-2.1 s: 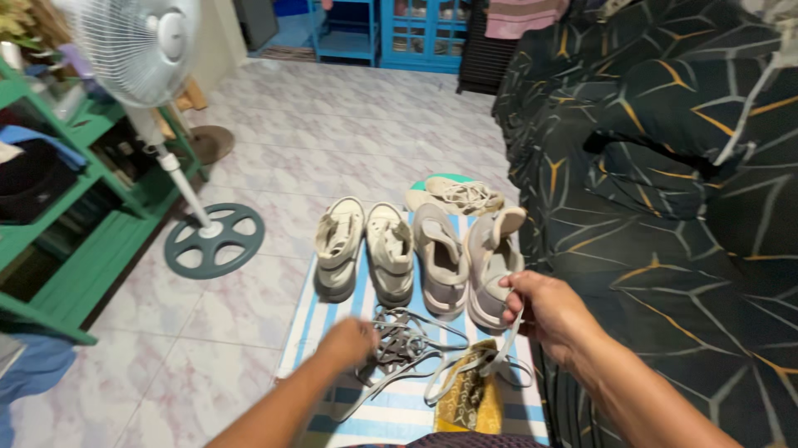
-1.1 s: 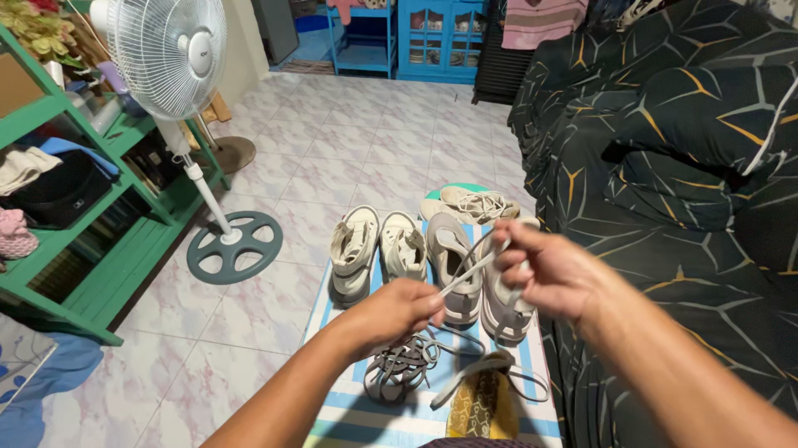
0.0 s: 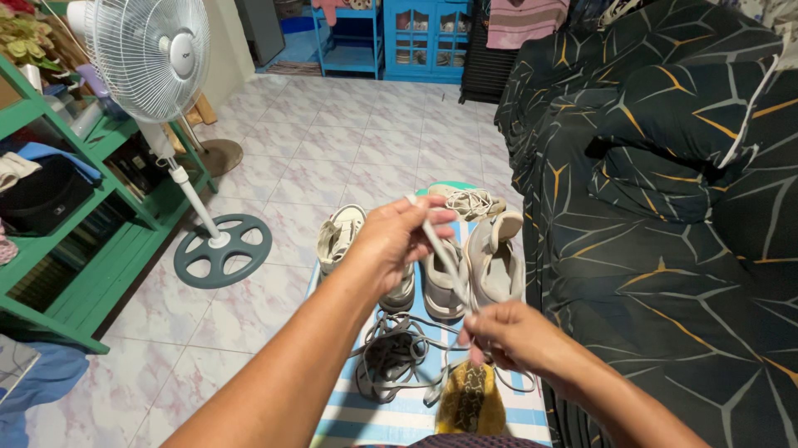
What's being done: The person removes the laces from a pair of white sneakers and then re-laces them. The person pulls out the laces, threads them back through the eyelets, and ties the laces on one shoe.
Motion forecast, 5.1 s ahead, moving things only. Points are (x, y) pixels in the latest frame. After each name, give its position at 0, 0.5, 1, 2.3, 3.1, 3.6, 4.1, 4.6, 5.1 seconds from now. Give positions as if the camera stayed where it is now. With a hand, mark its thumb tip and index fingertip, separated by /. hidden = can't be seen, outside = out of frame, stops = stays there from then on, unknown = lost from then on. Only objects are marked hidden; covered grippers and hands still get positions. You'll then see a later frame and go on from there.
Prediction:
yellow patterned cloth: (471, 399) (471, 399) (471, 399) (478, 363) (480, 280) (491, 296) (497, 296) (503, 322) (576, 310)
light gray shoelace: (446, 261) (480, 293) (452, 257) (383, 274) (445, 203) (411, 209) (416, 235) (424, 257) (443, 264)
light gray shoelace: (443, 255) (389, 206) (441, 244) (381, 275) (442, 203) (409, 211) (414, 235) (421, 257) (436, 264)
left hand: (425, 201)/(441, 203) (390, 211)/(399, 202) (440, 234)/(454, 242) (397, 213)/(405, 226) (444, 199)/(461, 201) (383, 165)/(392, 173) (361, 187)/(415, 201) (379, 198)/(377, 207) (331, 220)/(334, 223)
right hand: (470, 321)/(467, 347) (502, 282)/(482, 293) (460, 271)/(441, 274) (508, 334)/(487, 329) (483, 227)/(467, 226) (466, 270)/(453, 280) (483, 271)/(474, 280) (475, 298)/(465, 308) (548, 282)/(537, 295)

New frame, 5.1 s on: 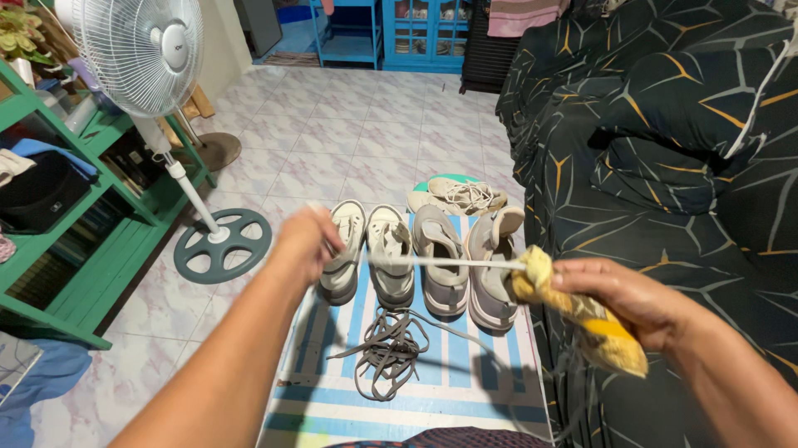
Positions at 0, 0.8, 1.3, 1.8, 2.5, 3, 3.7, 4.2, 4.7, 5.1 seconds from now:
yellow patterned cloth: (579, 311) (568, 298) (575, 302) hidden (573, 354) (570, 361) hidden (484, 301) (501, 385) (479, 405)
light gray shoelace: (443, 263) (445, 230) (449, 261) (437, 255) (406, 235) (308, 249) (350, 319) (387, 159) (348, 166) (378, 275)
light gray shoelace: (436, 263) (441, 230) (443, 264) (435, 255) (402, 235) (308, 261) (344, 325) (380, 161) (346, 166) (362, 294)
left hand: (329, 218)/(333, 221) (373, 204)/(379, 218) (360, 233)/(348, 219) (428, 226)/(441, 238) (303, 158)/(326, 164) (246, 141)/(276, 143) (447, 280)/(442, 287) (352, 95)/(356, 111) outside/(187, 10) (398, 181)/(393, 192)
right hand: (550, 282)/(539, 294) (536, 270)/(525, 280) (541, 265)/(535, 278) (477, 273)/(469, 271) (550, 326)/(545, 334) (564, 357)/(566, 355) (505, 229)/(483, 195) (469, 306)/(467, 291) (492, 397)/(490, 374) (470, 325)/(464, 290)

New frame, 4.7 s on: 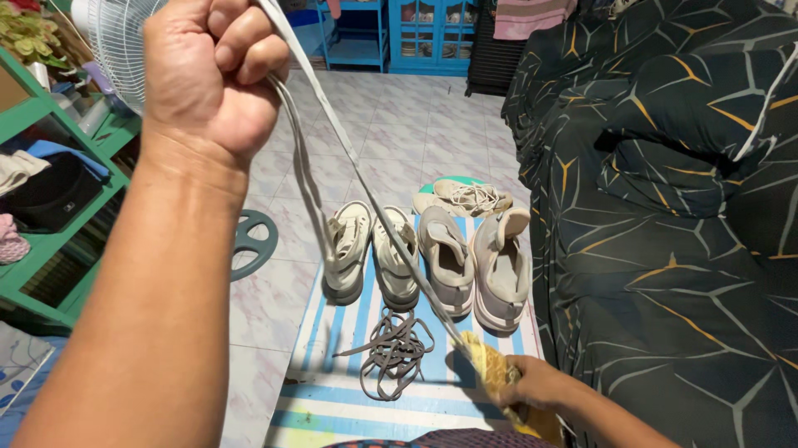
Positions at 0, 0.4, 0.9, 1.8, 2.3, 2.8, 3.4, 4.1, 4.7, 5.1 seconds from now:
gray sneaker with raised tongue: (501, 270) (501, 270) (501, 270) (500, 272) (508, 245) (450, 309) (425, 354) (445, 340) (446, 371) (446, 371)
gray sneaker: (446, 261) (446, 261) (428, 263) (430, 345) (464, 324) (496, 311) (479, 335) (504, 355) stops
yellow patterned cloth: (505, 386) outside stops
light gray shoelace: (355, 168) (384, 275) (364, 330) (375, 344) (372, 353) (378, 359) (355, 350) (363, 348) (423, 299) (483, 201)
light gray shoelace: (353, 168) (367, 294) (358, 343) (359, 350) (360, 360) (370, 373) (341, 358) (347, 364) (380, 374) (363, 385)
left hand: outside/(202, 16) (404, 183)/(399, 194) (397, 278)/(392, 284) (430, 372)/(412, 378) (448, 361)/(447, 359) (376, 339)/(384, 347) (396, 375)/(392, 370) (424, 354)/(410, 360) (435, 275)/(430, 283) (355, 256)/(361, 281)
right hand: (496, 399)/(495, 376) (474, 327)/(469, 292) (464, 296)/(465, 285) (511, 315)/(525, 287) (510, 291)/(513, 285) (447, 390)/(466, 383) (480, 376)/(489, 352) (501, 410)/(512, 388) (451, 278)/(446, 292) (634, 146)/(630, 162)

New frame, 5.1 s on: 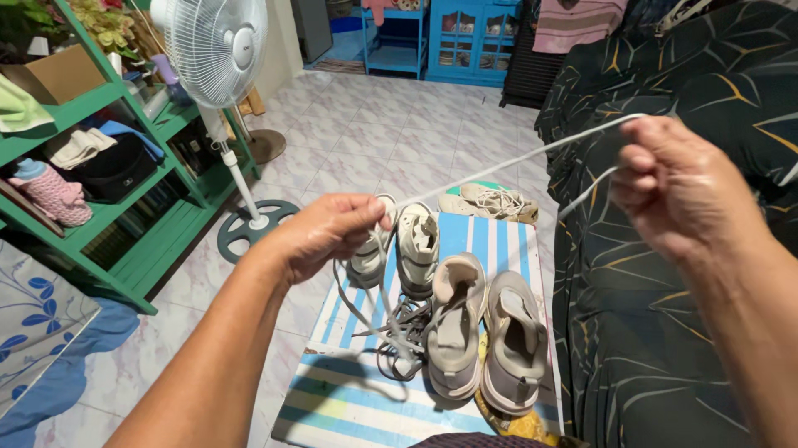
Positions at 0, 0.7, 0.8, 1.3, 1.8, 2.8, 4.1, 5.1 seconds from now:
gray sneaker with raised tongue: (455, 327) (455, 327) (455, 327) (455, 327) (458, 314) (453, 316) (452, 330) (461, 289)
light gray shoelace: (499, 167) (581, 255) (545, 292) (541, 304) (554, 326) (558, 250) (505, 340) (511, 283)
light gray shoelace: (380, 317) (344, 325) stops
left hand: (382, 210)/(385, 233) (423, 248)/(425, 265) (458, 258)/(459, 274) (483, 273)/(480, 274) (469, 336)/(463, 323) (453, 281)/(454, 259) (445, 289)/(454, 276) (445, 295)/(465, 290)
right hand: (641, 122)/(637, 138) (693, 172)/(677, 181) (618, 219)/(609, 231) (550, 252)/(533, 260) (568, 267)/(551, 268) (602, 220)/(591, 219) (477, 282)/(483, 293) (513, 274)/(509, 283)

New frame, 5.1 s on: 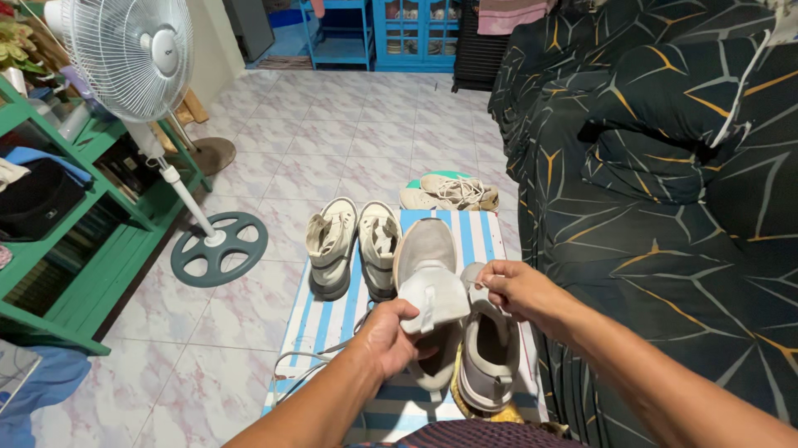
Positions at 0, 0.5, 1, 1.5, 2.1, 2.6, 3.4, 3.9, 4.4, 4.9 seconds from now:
gray sneaker with raised tongue: (430, 302) (437, 302) (430, 308) (431, 314) (429, 329) (438, 313) (420, 331) (428, 334) stops
light gray shoelace: (480, 289) (474, 296) (464, 300) (463, 305) (459, 319) (461, 304) (448, 318) (461, 308) (456, 303) (465, 314)
left hand: (415, 309)/(435, 299) (417, 313)/(428, 285) (410, 306)/(423, 280) (408, 315)/(422, 289) (414, 326)/(395, 316) (419, 323)/(440, 306) (416, 318)/(396, 299) (418, 326)/(409, 307) (422, 326)/(413, 306) (416, 322)/(410, 303)
right hand: (482, 279)/(478, 288) (465, 295)/(466, 298) (451, 329)/(453, 302) (458, 314)/(465, 313) (454, 330)/(457, 322) (458, 312)/(457, 298) (447, 326)/(446, 319) (464, 294)/(459, 298) (461, 300)/(462, 299) (458, 335)/(454, 324)

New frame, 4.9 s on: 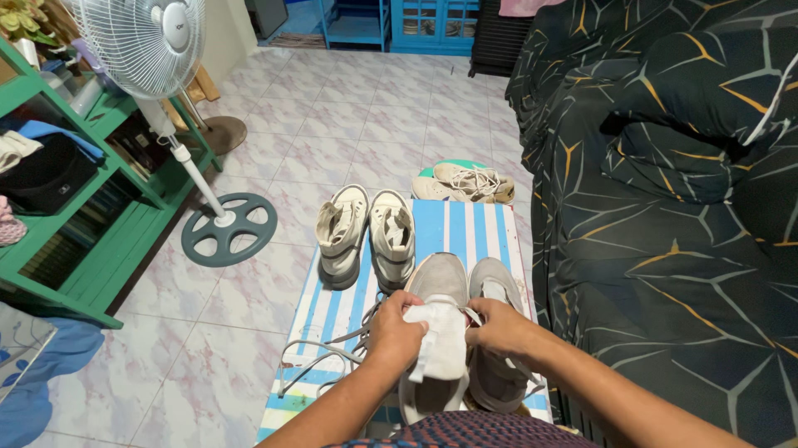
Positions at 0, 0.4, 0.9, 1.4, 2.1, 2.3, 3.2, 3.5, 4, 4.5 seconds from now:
gray sneaker with raised tongue: (436, 339) (439, 339) (435, 322) (435, 328) (435, 334) (431, 322) (428, 331) (417, 338) (424, 345) (421, 350)
light gray shoelace: (475, 317) (477, 320) (476, 306) (492, 273) (503, 362) (458, 281) (457, 311) (441, 316) (445, 327) (442, 327)
left hand: (423, 323)/(418, 303) (418, 308)/(418, 295) (418, 339)/(407, 303) (407, 315)/(409, 304) (423, 306)/(414, 285) (416, 308)/(405, 281) (425, 366)/(438, 314) (430, 372)/(425, 322) (410, 387)/(423, 354) (414, 387)/(423, 356)
right hand: (467, 339)/(463, 327) (463, 345)/(454, 323) (468, 332)/(455, 315) (481, 309)/(453, 289) (462, 328)/(432, 310) (457, 303)/(452, 273) (459, 332)/(447, 304) (452, 339)/(444, 304) (456, 352)/(443, 318) (450, 321)/(453, 322)

